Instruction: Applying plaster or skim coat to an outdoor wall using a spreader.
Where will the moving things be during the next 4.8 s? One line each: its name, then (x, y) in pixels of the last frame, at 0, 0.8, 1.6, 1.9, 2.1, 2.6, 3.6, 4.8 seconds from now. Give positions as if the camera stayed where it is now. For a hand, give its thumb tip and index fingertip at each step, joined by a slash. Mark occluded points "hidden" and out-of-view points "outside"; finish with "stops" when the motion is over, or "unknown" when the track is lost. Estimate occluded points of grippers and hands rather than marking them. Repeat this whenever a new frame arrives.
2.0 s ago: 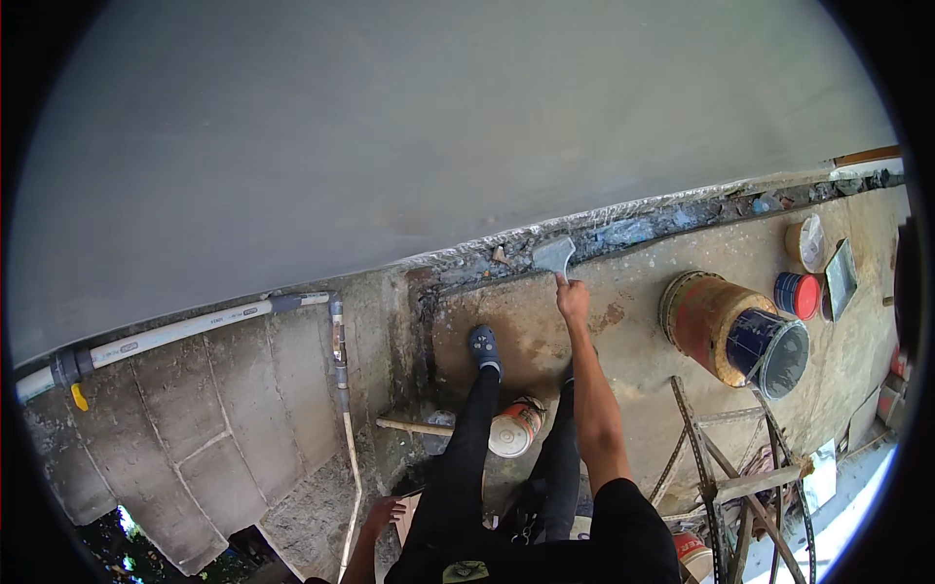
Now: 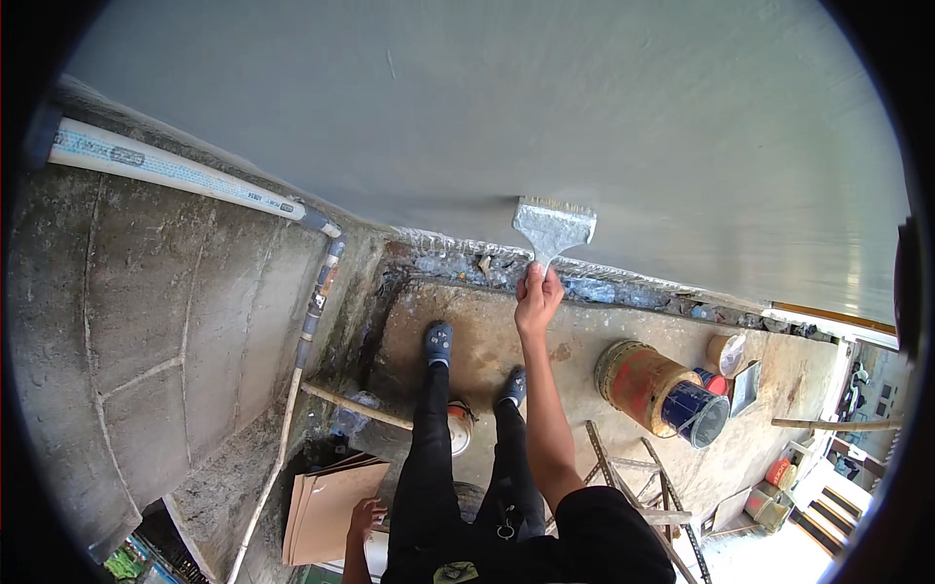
wide gray paint brush: (551, 237) (622, 252) (587, 259) (581, 272) (582, 251) (583, 249) (562, 256) (668, 258)
left hand: (372, 501)/(378, 500) (366, 493)/(373, 493) (364, 493)/(371, 492) (362, 490)/(369, 489) (355, 491)/(362, 491) (348, 489)/(356, 488) (347, 477)/(352, 477) (298, 415)/(305, 414)
right hand: (536, 264)/(524, 285) (601, 293)/(583, 317) (575, 305)/(562, 307) (567, 313)/(591, 297) (562, 288)/(587, 275) (563, 290)/(586, 280) (555, 288)/(568, 282) (662, 301)/(677, 289)

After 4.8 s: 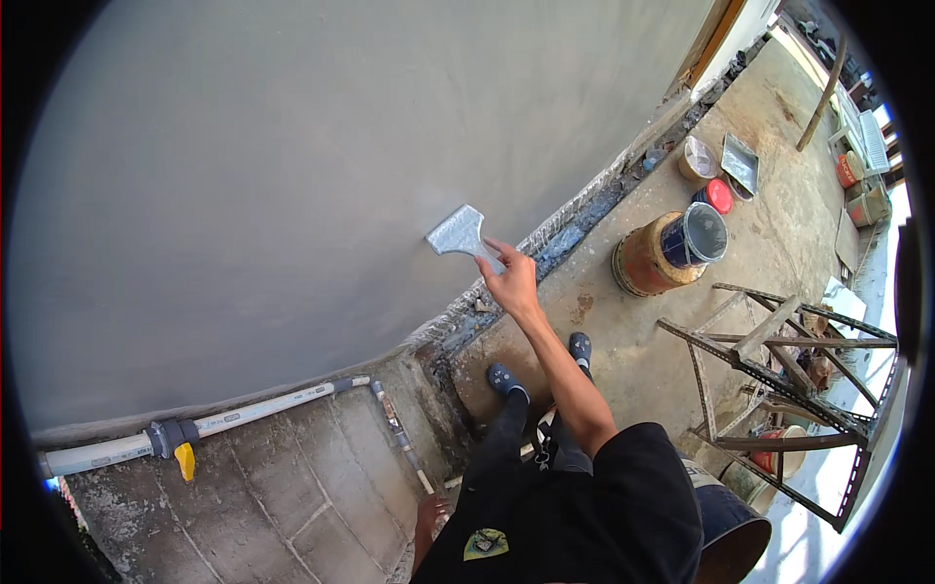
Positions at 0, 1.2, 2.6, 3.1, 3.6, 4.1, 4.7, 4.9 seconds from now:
wide gray paint brush: (463, 237) (464, 170) (442, 273) (448, 271) (646, 213) (729, 220) (700, 238) (697, 243)
left hand: (434, 496)/(441, 493) (425, 489)/(430, 487) (447, 495)/(453, 492) (457, 473)/(462, 468) (487, 459)/(488, 454) (565, 396)/(563, 392) (596, 441)/(595, 438) (602, 490)/(603, 484)
right hand: (485, 257)/(492, 238) (488, 222)/(498, 188) (454, 293)/(463, 274) (464, 295)/(471, 274) (644, 233)/(643, 246) (734, 228)/(732, 240) (710, 235)/(713, 239) (701, 234)/(703, 232)

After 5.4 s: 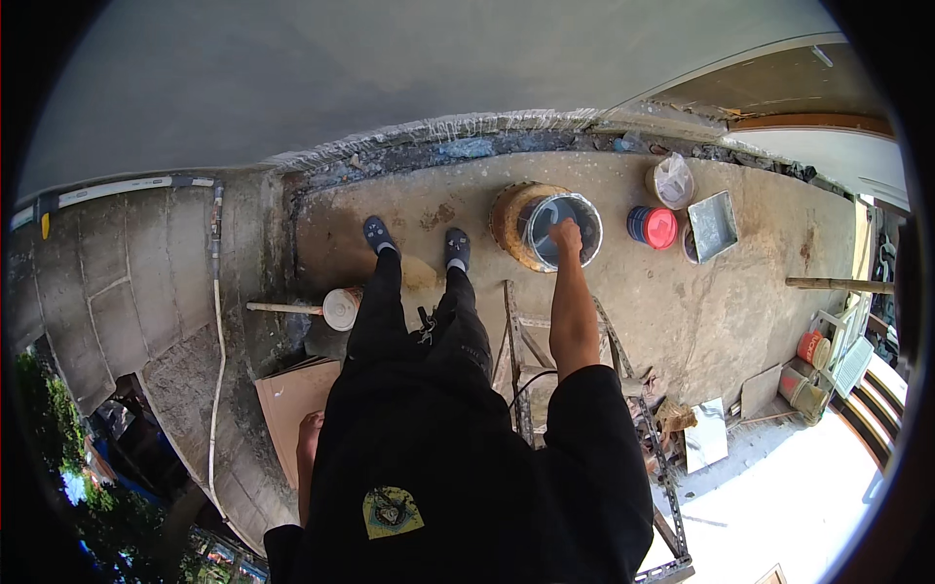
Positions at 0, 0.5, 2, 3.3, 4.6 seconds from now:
wide gray paint brush: (551, 222) (577, 245) (575, 269) (575, 268) (523, 184)
left hand: (319, 412)/(326, 410) (322, 350)/(329, 350) (328, 332)/(335, 331) (323, 333)/(328, 335) (334, 353)/(341, 350)
right hand: (557, 224)/(563, 224) (578, 267)/(585, 267) (564, 296)/(568, 304) (565, 296)/(569, 304) (515, 212)/(514, 228)

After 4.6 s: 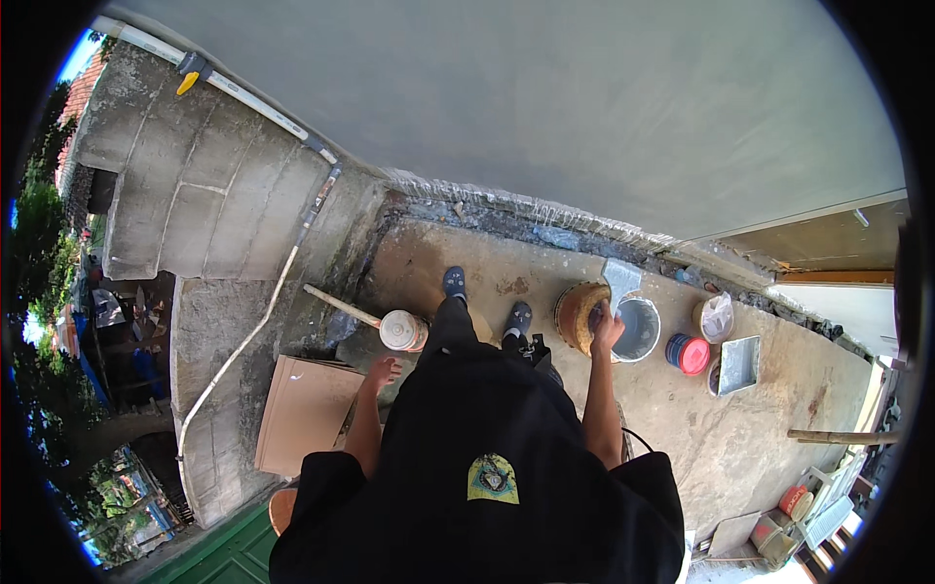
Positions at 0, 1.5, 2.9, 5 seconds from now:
wide gray paint brush: (619, 282) (372, 174) (314, 112) (354, 131)
left hand: (393, 359)/(397, 360) (129, 207)/(115, 198) (219, 147)/(218, 127) (206, 150)/(206, 136)
right hand: (605, 301)/(599, 314) (370, 189)/(371, 194) (300, 134)/(302, 133) (345, 151)/(347, 152)

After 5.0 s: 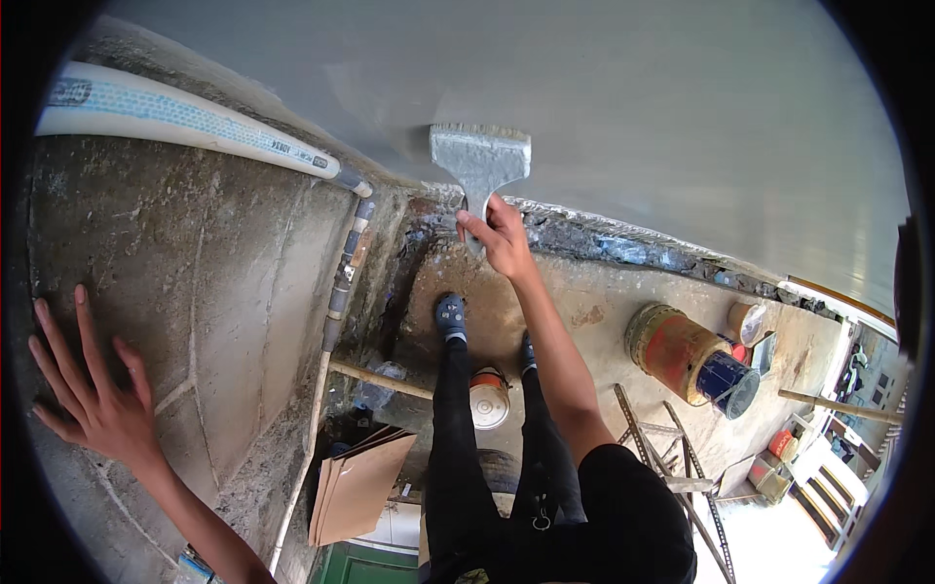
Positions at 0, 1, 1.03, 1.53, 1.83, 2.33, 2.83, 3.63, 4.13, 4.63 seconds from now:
wide gray paint brush: (479, 168) (520, 191) (524, 192) (541, 210) (552, 194) (570, 213) (605, 205) (619, 227) (660, 300) hidden
left hand: (96, 338)/(72, 296) (100, 349)/(55, 304) (106, 354)/(58, 307) (166, 339)/(87, 282) (151, 337)/(80, 283) (154, 340)/(91, 286) (162, 343)/(87, 285) (124, 321)/(85, 266) (149, 314)/(99, 265) (91, 453)/(48, 424)
right hand: (465, 217)/(465, 217) (533, 226)/(520, 232) (537, 227)/(523, 232) (533, 224)/(526, 229) (562, 229)/(547, 235) (566, 229)/(558, 236) (607, 231)/(595, 229) (611, 269)/(600, 277) (654, 365)/(653, 343) unknown

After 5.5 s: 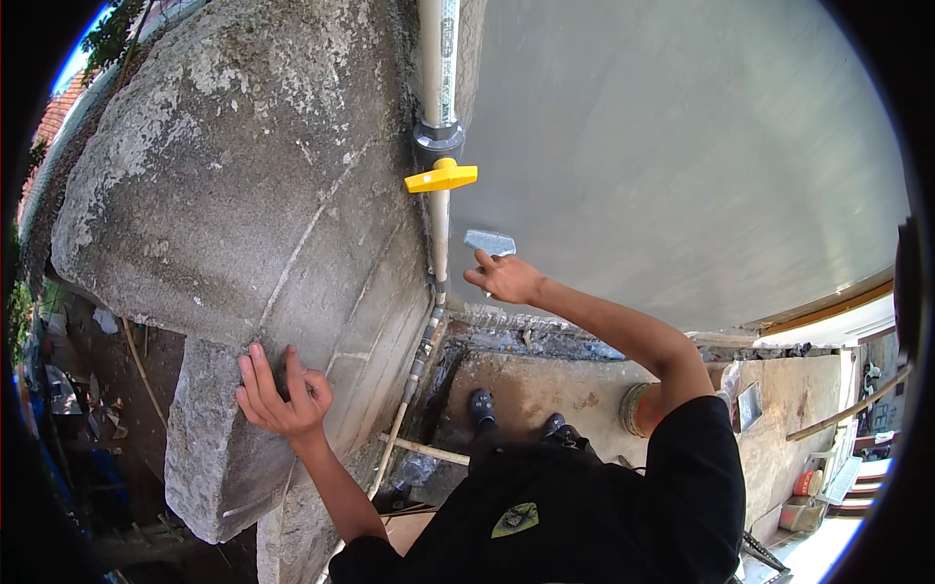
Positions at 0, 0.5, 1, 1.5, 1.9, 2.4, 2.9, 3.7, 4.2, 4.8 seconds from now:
wide gray paint brush: (489, 247) (560, 88) (497, 270) (676, 329) (735, 424) (706, 413) (716, 420) (709, 432) (705, 436) (712, 431)
left hand: (289, 369)/(287, 349) (286, 372)/(285, 352) (287, 375)/(287, 355) (376, 369)/(373, 353) (497, 416)/(496, 410) (495, 433)/(487, 432) (527, 445)/(513, 445) (524, 456)/(514, 455) (543, 452)/(533, 451) (555, 461)/(546, 461)
right hand: (490, 278)/(484, 271) (550, 125)/(528, 118) (485, 297)/(480, 290) (675, 343)/(679, 340) (745, 431)/(743, 432) (708, 414)/(707, 416) (719, 432)/(717, 433) (700, 451)/(701, 454) (694, 448)/(692, 453) (710, 447)/(698, 453)

